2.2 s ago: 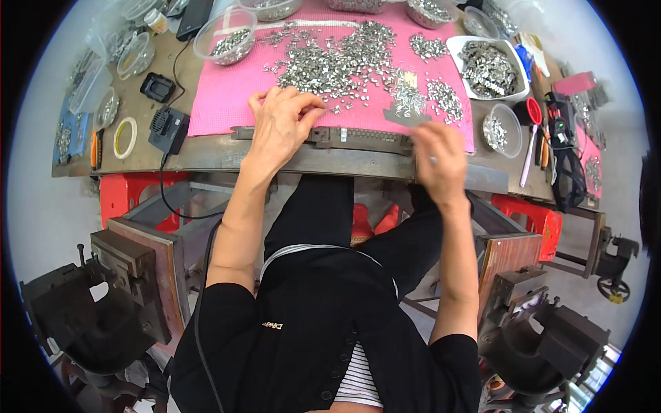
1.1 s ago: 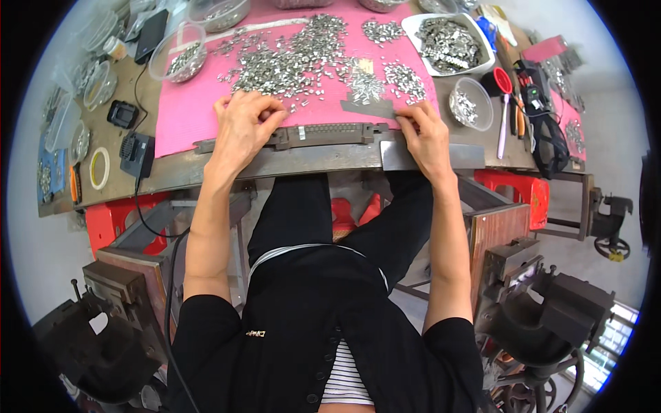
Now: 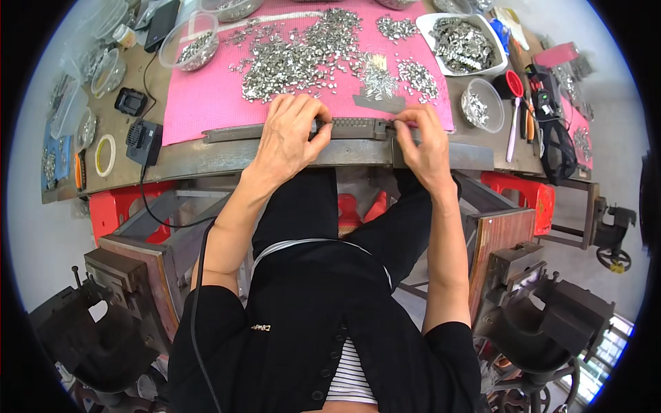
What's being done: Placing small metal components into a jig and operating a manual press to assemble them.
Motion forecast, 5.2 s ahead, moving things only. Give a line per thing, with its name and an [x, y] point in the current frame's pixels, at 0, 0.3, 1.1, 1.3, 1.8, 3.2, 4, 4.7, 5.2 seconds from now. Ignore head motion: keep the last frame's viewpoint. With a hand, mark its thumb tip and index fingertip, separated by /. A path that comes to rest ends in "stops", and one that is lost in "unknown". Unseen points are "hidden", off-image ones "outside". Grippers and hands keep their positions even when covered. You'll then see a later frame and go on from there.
left hand: [325, 126]/[323, 119] [302, 106]/[298, 101] [318, 86]/[319, 81] [318, 86]/[320, 81] [329, 126]/[326, 120] [335, 127]/[333, 122] [334, 126]/[335, 119] [329, 121]/[327, 114] [295, 95]/[293, 92]
right hand: [399, 124]/[402, 119] [379, 129]/[379, 122] [351, 91]/[354, 87] [338, 84]/[342, 81] [352, 93]/[355, 88] [341, 96]/[340, 91] [354, 131]/[352, 124] [350, 124]/[351, 114] [320, 92]/[324, 89]

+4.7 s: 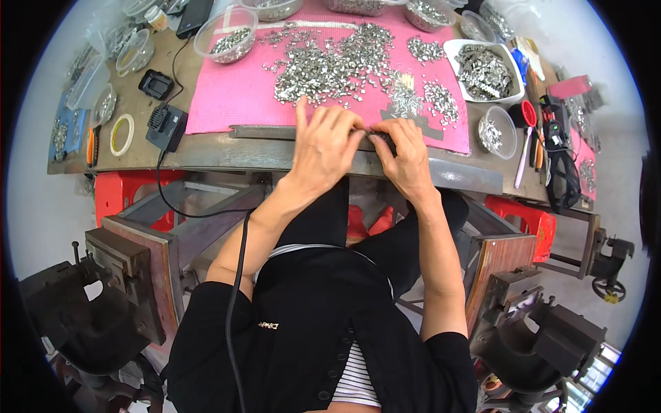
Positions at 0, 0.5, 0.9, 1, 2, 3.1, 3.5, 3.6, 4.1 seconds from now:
left hand: [355, 131]/[354, 124] [325, 102]/[323, 99] [334, 114]/[331, 108] [332, 112]/[331, 108] [348, 109]/[351, 103] [338, 128]/[344, 117] [343, 111]/[338, 104] [345, 111]/[340, 104] [341, 104]/[337, 100]
right hand: [374, 136]/[376, 127] [348, 103]/[351, 100] [370, 112]/[373, 110] [380, 125]/[384, 120] [376, 92]/[374, 75] [391, 124]/[382, 113] [369, 108]/[363, 99] [365, 108]/[360, 97] [359, 98]/[360, 92]

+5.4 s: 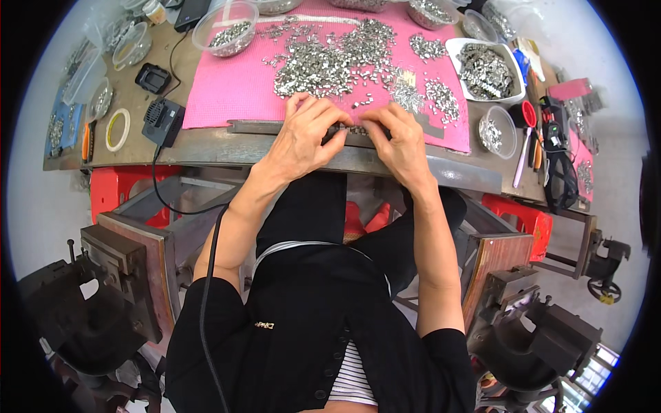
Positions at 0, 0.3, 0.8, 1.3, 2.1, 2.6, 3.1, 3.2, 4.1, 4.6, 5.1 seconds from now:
left hand: [343, 133]/[346, 122] [349, 132]/[349, 125] [347, 129]/[348, 119] [355, 127]/[355, 120] [358, 129]/[357, 122] [363, 133]/[363, 124] [360, 128]/[360, 124] [355, 117]/[355, 114] [351, 101]/[346, 97] [351, 95]/[346, 91] [366, 128]/[364, 122]
right hand: [366, 123]/[364, 114] [364, 105]/[361, 99] [368, 127]/[368, 121] [365, 105]/[371, 102] [372, 129]/[375, 128] [371, 103]/[377, 101] [375, 125]/[379, 123] [374, 128]/[378, 126] [378, 132]/[383, 127] [370, 100]/[375, 95] [383, 123]/[384, 120]

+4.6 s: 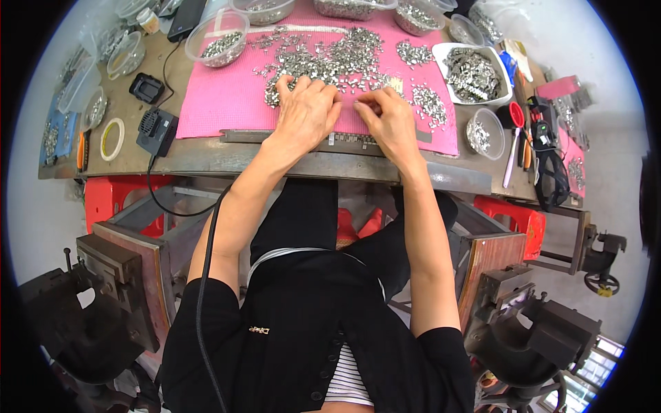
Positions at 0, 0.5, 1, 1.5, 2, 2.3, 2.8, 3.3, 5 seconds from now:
long flat metal slide strip: [248, 136] [248, 136] [248, 136] [248, 136] [248, 136] [248, 136] [248, 136] [248, 136] [268, 138]
left hand: [337, 103]/[333, 99] [353, 135]/[351, 129] [353, 136]/[354, 130] [335, 102]/[334, 96] [336, 104]/[336, 99] [335, 104]/[334, 98] [336, 104]/[334, 100] [366, 141]/[365, 135] [249, 146]/[238, 125]
right hand: [356, 107]/[361, 102] [369, 129]/[371, 127] [366, 149]/[368, 137] [365, 143]/[368, 136] [363, 143]/[365, 135] [378, 123]/[379, 117] [354, 93]/[358, 91] [378, 140]/[380, 134] [383, 141]/[387, 138]

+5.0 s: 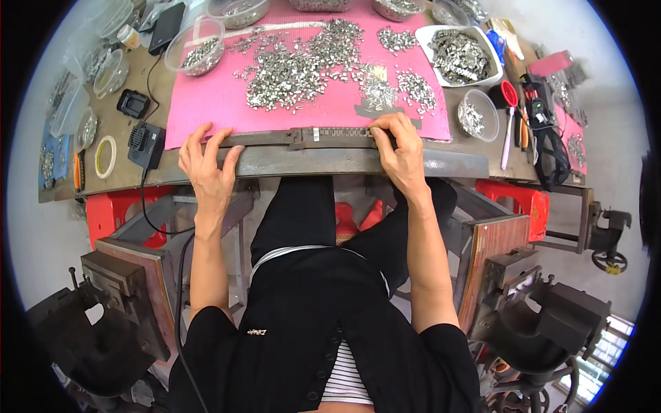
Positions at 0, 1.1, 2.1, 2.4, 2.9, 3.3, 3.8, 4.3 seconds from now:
slotted dark metal jig: [336, 137] [365, 142] [355, 139] [355, 139] [352, 141] [338, 140] stops
long flat metal slide strip: [256, 138] [288, 134] hidden hidden [288, 143] [289, 143] [291, 141] hidden
left hand: [239, 148]/[226, 129] [345, 151]/[351, 134] [348, 149]/[348, 119] [347, 149]/[349, 118] [350, 149]/[353, 119] [346, 55]/[346, 41] [344, 48]/[340, 46] [334, 103]/[332, 97]
right hand: [373, 131]/[376, 128] [385, 154]/[385, 150] [378, 134]/[378, 133] [375, 137]/[376, 134] [376, 148]/[376, 136] [365, 51]/[363, 46] [359, 53]/[363, 47] [360, 82]/[364, 80]

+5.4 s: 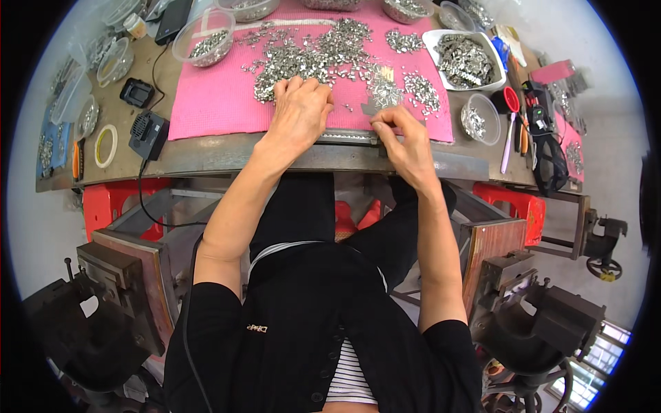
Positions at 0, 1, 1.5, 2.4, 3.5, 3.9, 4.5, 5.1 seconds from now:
slotted dark metal jig: [343, 137] [364, 140] [367, 141] [343, 138] [345, 140] [345, 139] [340, 139] [361, 140]
left hand: [330, 105]/[327, 101] [358, 134]/[357, 128] [358, 140]/[360, 134] [342, 100]/[343, 95] [333, 131]/[336, 119] [341, 143]/[343, 123] [342, 143]/[342, 123] [372, 113]/[370, 107]
right hand: [374, 126]/[375, 122] [383, 131]/[380, 126] [382, 133]/[380, 129] [351, 108]/[356, 104] [356, 110]/[355, 105] [357, 111]/[363, 107] [364, 137]/[367, 132] [391, 137]/[391, 129]

